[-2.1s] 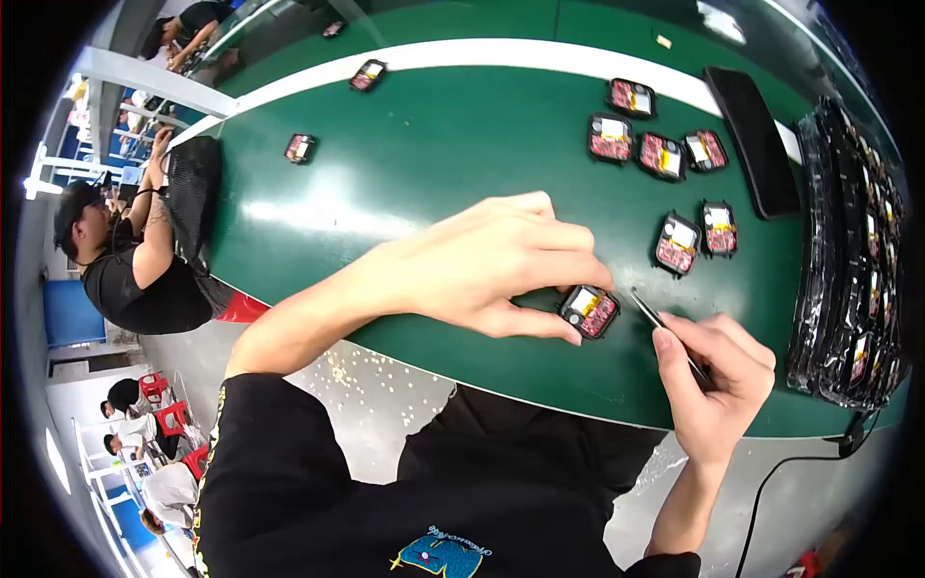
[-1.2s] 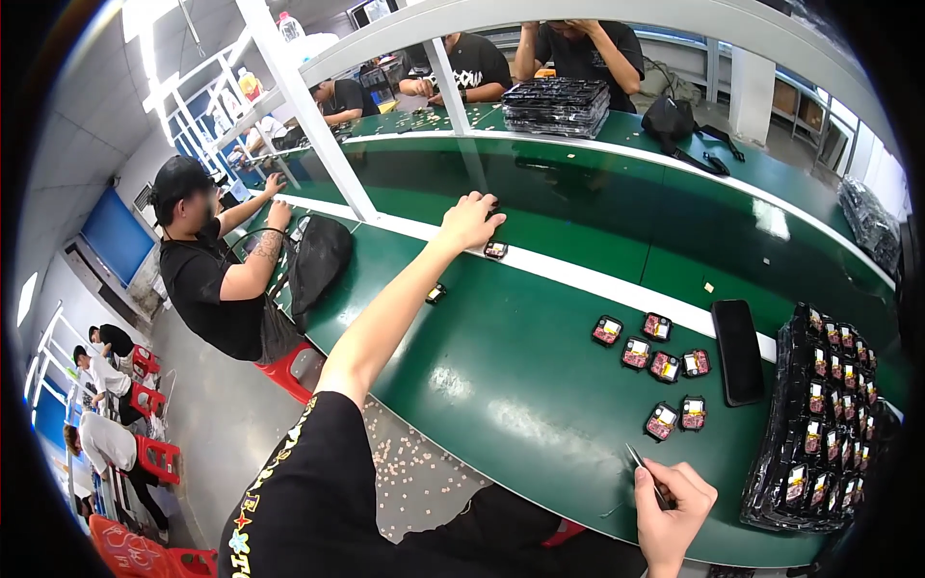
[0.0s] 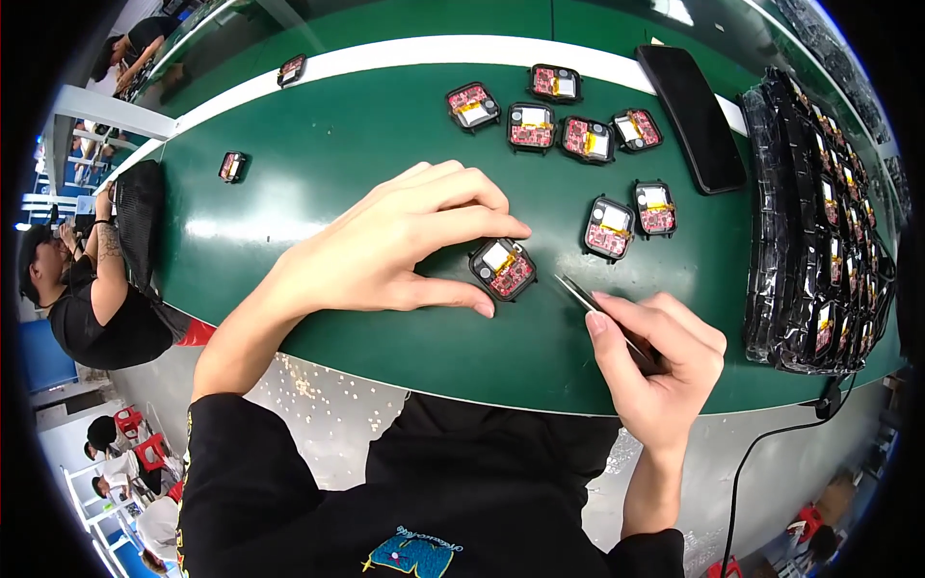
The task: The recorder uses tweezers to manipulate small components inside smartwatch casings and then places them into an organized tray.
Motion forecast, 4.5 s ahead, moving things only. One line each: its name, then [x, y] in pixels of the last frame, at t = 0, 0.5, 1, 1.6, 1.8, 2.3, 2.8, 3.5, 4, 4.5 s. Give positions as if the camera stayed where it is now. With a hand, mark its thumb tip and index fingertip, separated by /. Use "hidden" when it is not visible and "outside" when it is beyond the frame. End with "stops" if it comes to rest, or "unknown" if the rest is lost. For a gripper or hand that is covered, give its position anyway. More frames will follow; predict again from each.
metal tweezers: [601, 315] [589, 324] [582, 315] [578, 306] [581, 313] [582, 319] [578, 317] [612, 316] [618, 317] [614, 305]
open black smartwatch casing: [503, 269] [521, 298] [520, 298] [522, 293] [518, 299] [515, 301] [518, 298] [517, 306] [503, 78] [501, 71]
left hand: [477, 305]/[523, 235] [488, 338]/[531, 267] [486, 342]/[525, 264] [491, 337]/[526, 262] [484, 345]/[516, 263] [482, 351]/[514, 267] [491, 346]/[514, 272] [511, 339]/[536, 284] [462, 169]/[485, 99] [300, 82]/[281, 55]
right hand: [594, 316]/[601, 293] [593, 325]/[595, 314] [582, 315]/[580, 300] [582, 312]/[581, 286] [584, 318]/[582, 298] [581, 324]/[575, 304] [581, 323]/[574, 302] [607, 316]/[615, 303] [613, 312]/[620, 299] [606, 300]/[609, 287]

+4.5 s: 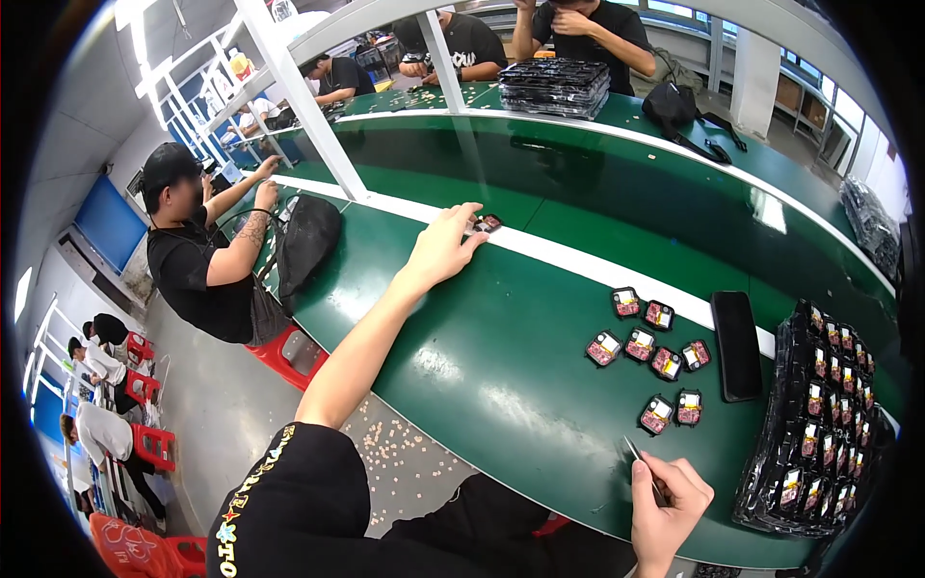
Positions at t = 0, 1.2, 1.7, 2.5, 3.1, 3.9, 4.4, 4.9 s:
metal tweezers: [645, 468] [637, 472] [632, 465] stops
open black smartwatch casing: [487, 224] [602, 442] [601, 442] [604, 439] [595, 441] stops
left hand: [486, 237]/[478, 206] [568, 464]/[608, 425] [565, 468]/[604, 423] [572, 464]/[606, 419] [556, 467]/[598, 419] [556, 468]/[598, 423] [562, 467]/[600, 423] [553, 465]/[593, 422]

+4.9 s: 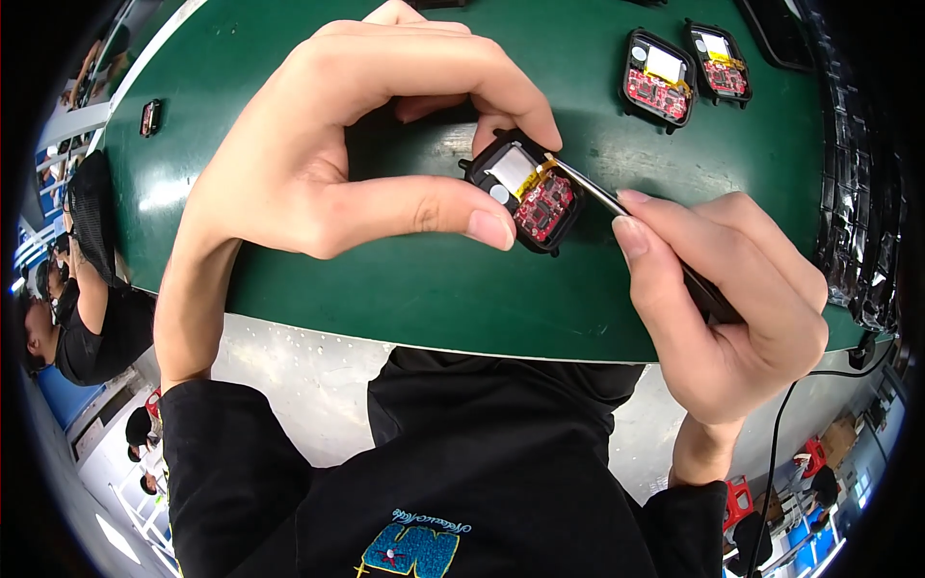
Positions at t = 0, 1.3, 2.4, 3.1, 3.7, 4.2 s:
metal tweezers: [630, 217] [639, 224] [668, 229] [659, 221] [650, 225] [636, 217]
open black smartwatch casing: [523, 192] [520, 198] outside stops
open black smartwatch casing: [150, 117] [150, 117] hidden [445, 141] [534, 169] [543, 179]
left hand: [463, 269]/[507, 132] [478, 257]/[527, 147] [227, 69]/[194, 26] [430, 199]/[477, 86] [476, 223]/[537, 127] [494, 261]/[541, 137]
right hand: [636, 224]/[640, 189] [641, 232]/[641, 199] [656, 221]/[667, 197] [640, 216]/[654, 179] [644, 231]/[651, 198] [637, 220]/[637, 189]

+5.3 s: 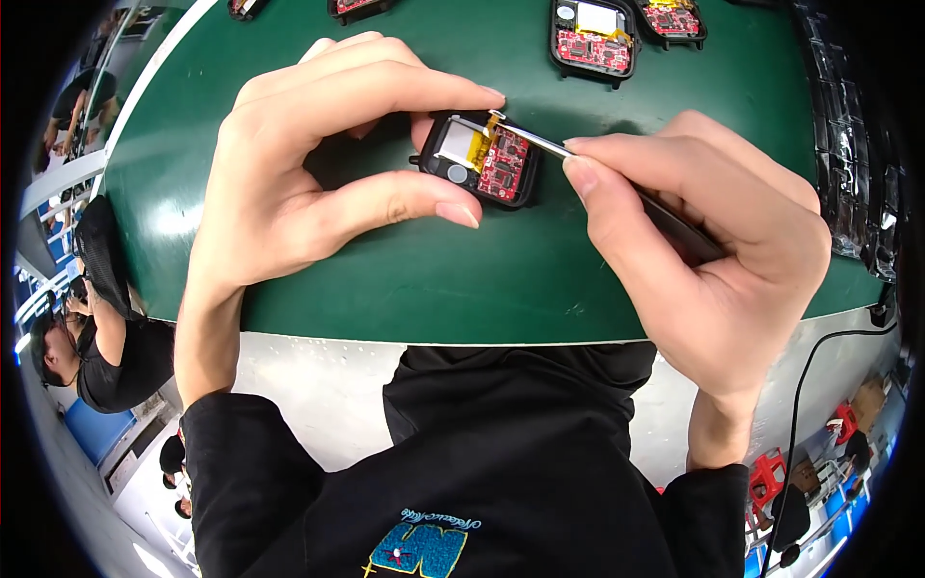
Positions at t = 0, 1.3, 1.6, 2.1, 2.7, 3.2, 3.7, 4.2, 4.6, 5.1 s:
metal tweezers: [590, 165] [594, 184] [587, 180] [603, 185] [597, 192] [588, 190] [582, 193] [581, 213] [562, 214] [542, 219]
open black smartwatch casing: [480, 158] [456, 136] [451, 136] [439, 145] [403, 154] [407, 159] [434, 163] [442, 156] [445, 163] [447, 170]
left hand: [458, 264]/[467, 99] [465, 267]/[460, 120] [461, 274]/[457, 121] [436, 305]/[457, 120] [441, 287]/[462, 130] [455, 287]/[460, 136] [450, 285]/[453, 140] [439, 262]/[449, 133] [441, 274]/[434, 146] [438, 277]/[432, 150]
right hand: [598, 175]/[586, 149] [599, 200]/[591, 148] [590, 195]/[581, 149] [607, 200]/[599, 164] [602, 209]/[595, 174] [594, 208]/[583, 171] [591, 206]/[582, 176] [601, 227]/[585, 179] [583, 227]/[561, 177] [558, 224]/[551, 193]

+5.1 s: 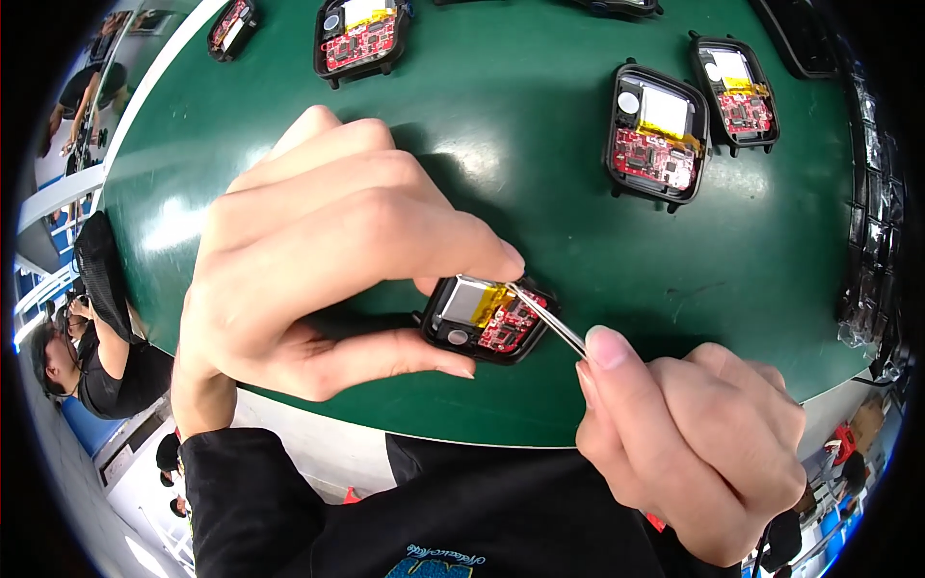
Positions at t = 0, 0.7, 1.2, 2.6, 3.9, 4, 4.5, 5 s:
metal tweezers: [582, 351] [579, 351] [591, 315] [614, 310] [606, 304] [610, 302] [617, 301] [622, 300]
open black smartwatch casing: [487, 316] [484, 326] [491, 316] [488, 296] stops
left hand: [462, 384]/[463, 257] [457, 392]/[462, 263] [471, 402]/[485, 238] [458, 380]/[468, 224] [463, 390]/[486, 231] [467, 390]/[491, 229] [465, 377]/[496, 226] [468, 377]/[492, 227]
right hand: [597, 348]/[599, 334] [599, 344]/[597, 324] [609, 315]/[601, 292] [615, 315]/[617, 282] [614, 306]/[611, 279] [618, 301]/[613, 278] [622, 312]/[618, 280] [624, 315]/[618, 288]

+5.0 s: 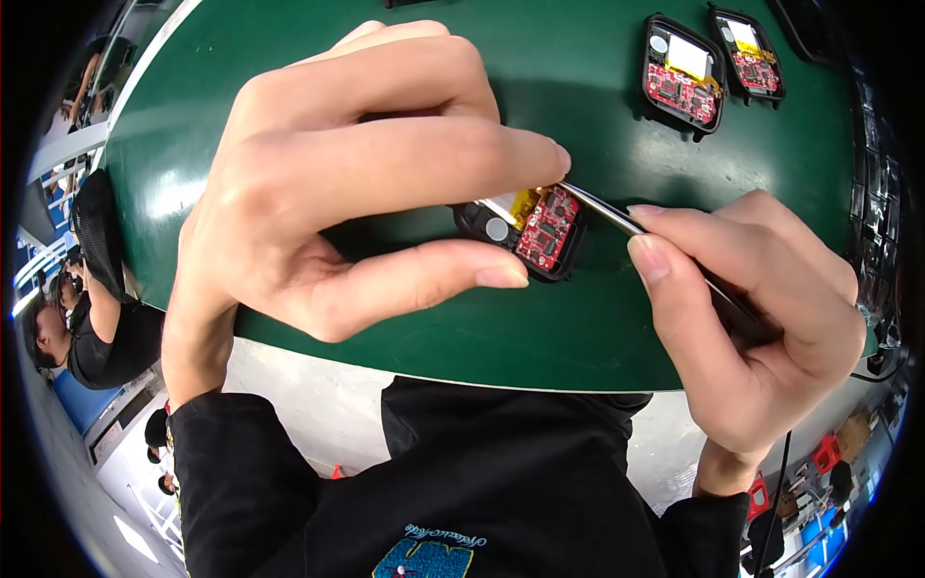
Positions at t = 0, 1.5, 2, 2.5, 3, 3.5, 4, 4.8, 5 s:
metal tweezers: [647, 236] [638, 239] [628, 242] [619, 247] [682, 246] [714, 232] [717, 233] [726, 214] [735, 217]
open black smartwatch casing: outside outside outside outside outside outside outside [463, 5] [472, 28]
open black smartwatch casing: [522, 224] [523, 224] [524, 214] [533, 221] [532, 216] [533, 215] [564, 45] [585, 29] [604, 55]
left hand: [491, 305]/[525, 153] [493, 302]/[523, 155] [480, 293]/[519, 142] [486, 306]/[532, 148] [489, 283]/[533, 155] [497, 277]/[549, 161] [439, 90]/outside [571, 106]/outside unknown
right hand: [648, 253]/[645, 220] [647, 250]/[647, 217] [637, 245]/[642, 209] [642, 252]/[641, 225] [684, 255]/[694, 213] [706, 244]/[725, 196] [703, 238]/[723, 204] [719, 224]/[733, 191] [724, 219]/[740, 190]

